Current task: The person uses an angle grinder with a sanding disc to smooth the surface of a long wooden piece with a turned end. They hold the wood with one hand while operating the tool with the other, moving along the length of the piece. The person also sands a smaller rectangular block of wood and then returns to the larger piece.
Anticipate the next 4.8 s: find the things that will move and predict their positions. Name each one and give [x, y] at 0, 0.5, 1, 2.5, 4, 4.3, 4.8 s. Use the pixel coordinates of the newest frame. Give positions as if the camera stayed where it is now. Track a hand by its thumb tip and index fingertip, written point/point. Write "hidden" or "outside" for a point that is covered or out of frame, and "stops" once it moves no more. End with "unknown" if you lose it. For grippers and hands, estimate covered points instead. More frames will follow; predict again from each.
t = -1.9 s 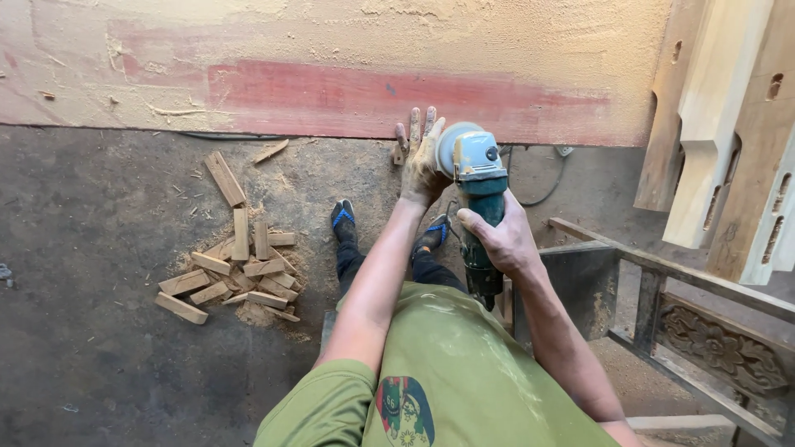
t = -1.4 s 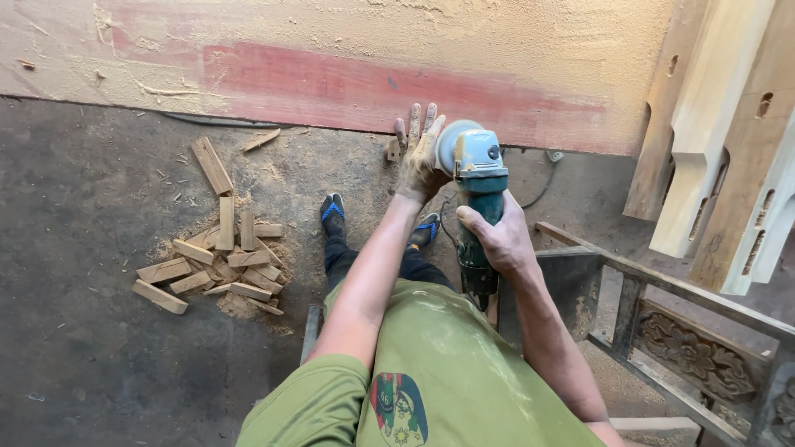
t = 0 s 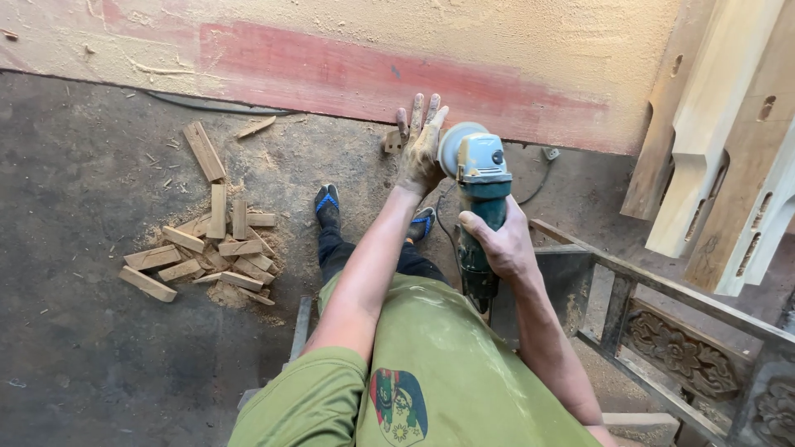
angle grinder with sanding disc: [481, 207] [493, 216] [505, 217] [480, 196] [488, 212] [498, 216] [486, 219]
left hand: [465, 141]/[445, 106] [466, 141]/[444, 105] [470, 157]/[445, 104] [471, 150]/[445, 105] [463, 143]/[443, 105] [468, 152]/[445, 103] [458, 139]/[443, 105]
right hand: [451, 217]/[466, 205] [468, 224]/[482, 210] [482, 221]/[496, 208] [456, 204]/[470, 193] [464, 223]/[478, 208] [473, 223]/[486, 210] [458, 233]/[472, 219]

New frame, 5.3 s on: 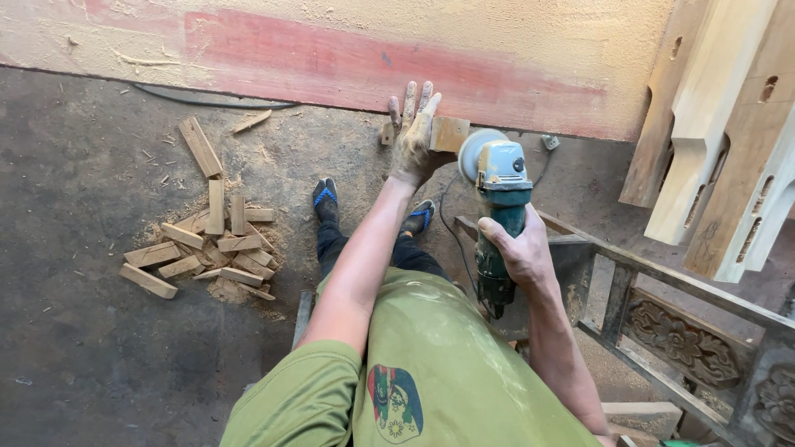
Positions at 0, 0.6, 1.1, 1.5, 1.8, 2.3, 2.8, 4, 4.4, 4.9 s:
angle grinder with sanding disc: [501, 215] [473, 187] [486, 187] [535, 216] [571, 248] [570, 258] [563, 262] [512, 239] [508, 219] [468, 188]
long wooden leg with turned end: [443, 135] [421, 135] [435, 135] [443, 139] [469, 144] [452, 157] [447, 175] [448, 136] [433, 132] [418, 130]
left hand: [470, 147]/[438, 93] [459, 130]/[437, 93] [467, 139]/[438, 91] [466, 154]/[446, 116] [495, 159]/[466, 128] [519, 39]/[496, 10] [506, 93]/[480, 46] [431, 149]/[447, 115] [415, 148]/[424, 110] [421, 147]/[429, 110]
right hand: [478, 224]/[492, 213] [448, 200]/[463, 185] [459, 193]/[475, 185] [504, 215]/[516, 211] [538, 243]/[549, 239] [559, 253]/[562, 242] [550, 257]/[557, 240] [484, 247]/[499, 232] [480, 227]/[495, 210] [449, 190]/[461, 179]

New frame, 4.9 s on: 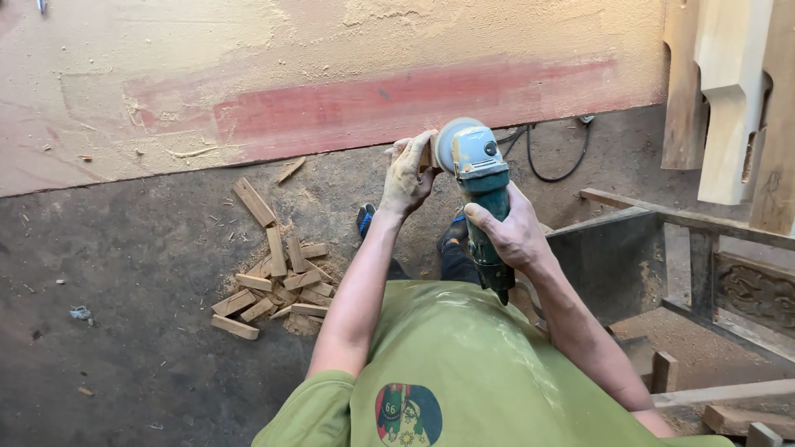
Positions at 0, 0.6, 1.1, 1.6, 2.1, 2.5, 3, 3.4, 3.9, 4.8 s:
angle grinder with sanding disc: [482, 201] [487, 198] [499, 196] [477, 207] [498, 213] [482, 199] [480, 198] [490, 198] [509, 197] [514, 199]
long wooden leg with turned end: [429, 154] [433, 153] [439, 151] [426, 155] [441, 151] [430, 153] [429, 153] [436, 152] [444, 151] [444, 151]
right hand: [463, 207]/[475, 193] [467, 204]/[479, 190] [480, 203]/[491, 188] [457, 214]/[470, 198] [479, 218]/[489, 204] [458, 210]/[469, 196] [460, 206]/[472, 194] [468, 207]/[480, 194] [491, 203]/[502, 190] [495, 203]/[507, 192]

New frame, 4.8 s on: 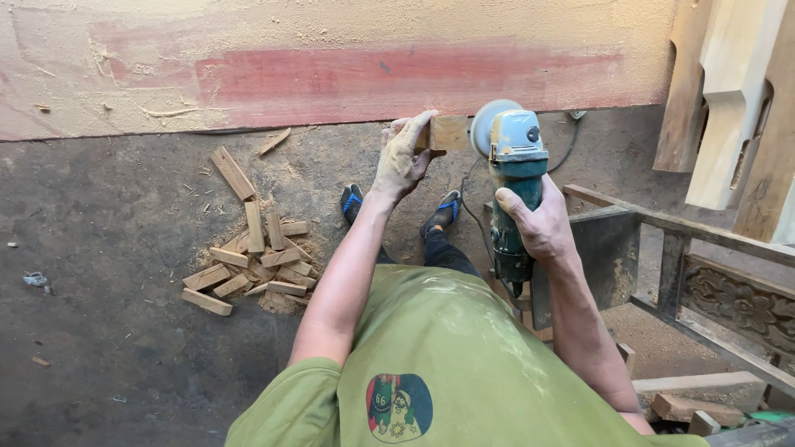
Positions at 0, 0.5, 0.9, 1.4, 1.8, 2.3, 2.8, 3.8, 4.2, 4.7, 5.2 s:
angle grinder with sanding disc: [514, 189] [478, 185] [491, 187] [553, 203] [604, 223] [586, 246] [591, 253] [580, 260] [556, 248] [519, 226] [493, 197]
long wooden leg with turned end: [445, 134] [425, 136] [435, 134] [459, 145] [466, 130] [445, 116] [441, 109] [462, 158] [439, 154] [430, 135] [434, 135]
left hand: [435, 150]/[435, 113] [437, 149]/[434, 113] [427, 153]/[432, 114] [473, 160]/[442, 115] [492, 108]/[462, 70] outside outside [488, 170]/[474, 126] [449, 175]/[451, 127] [426, 161]/[440, 115] [445, 154]/[434, 113]
right hand: [496, 192]/[507, 181] [456, 190]/[469, 175] [467, 196]/[479, 183] [528, 205]/[540, 206] [597, 225]/[597, 213] [580, 240]/[577, 229] [586, 247]/[583, 233] [548, 252]/[554, 250] [524, 245]/[535, 238] [491, 226]/[504, 214] [471, 203]/[484, 185]

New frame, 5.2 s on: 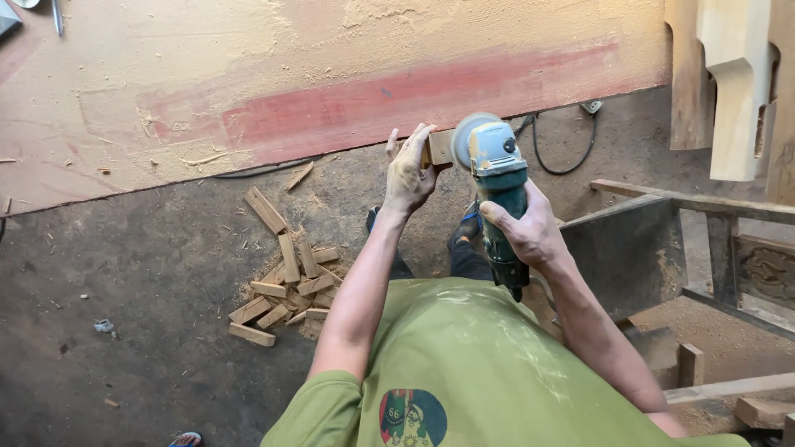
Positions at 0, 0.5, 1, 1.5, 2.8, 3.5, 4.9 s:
angle grinder with sanding disc: [498, 199] [474, 191] [481, 192] [492, 191] [513, 178] [492, 109] outside
long wooden leg with turned end: [437, 149] [427, 152] [429, 150] [436, 149] [446, 151] [418, 192] [440, 183]
left hand: [451, 165]/[434, 129] [444, 163]/[432, 130] [446, 164]/[433, 130] [450, 165]/[434, 128] [450, 161]/[446, 118] [457, 200]/[442, 144] [408, 234]/[409, 200]
right hand: [477, 207]/[488, 189] [455, 198]/[471, 186] [459, 198]/[475, 185] [468, 197]/[484, 185] [493, 182]/[507, 172] [474, 89]/[485, 99] outside

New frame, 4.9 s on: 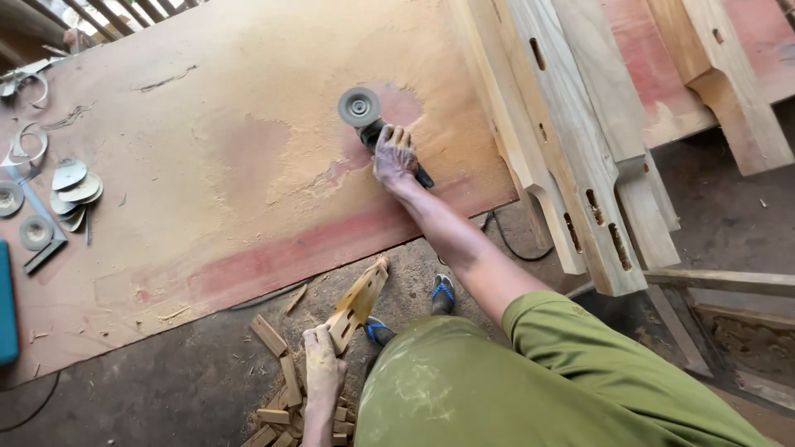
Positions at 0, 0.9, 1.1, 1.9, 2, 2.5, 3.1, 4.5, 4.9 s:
long wooden leg with turned end: [356, 304] [349, 306] [332, 328] [425, 415] [436, 373] [688, 270] [618, 31] [592, 55] [592, 55]
long wooden leg with turned end: [714, 62] [714, 62] [714, 62] [714, 62] [714, 62] [714, 62] [714, 62] [790, 76] outside
left hand: [335, 353]/[326, 324] [353, 348]/[338, 309] [319, 335]/[329, 346] outside/[344, 371] [452, 423]/[407, 431] [778, 230]/[721, 254] outside [677, 76]/outside outside
right hand: [375, 155]/[391, 128] [339, 352]/[329, 318] [318, 355]/[319, 331] outside outside outside [695, 195]/[717, 200] outside outside

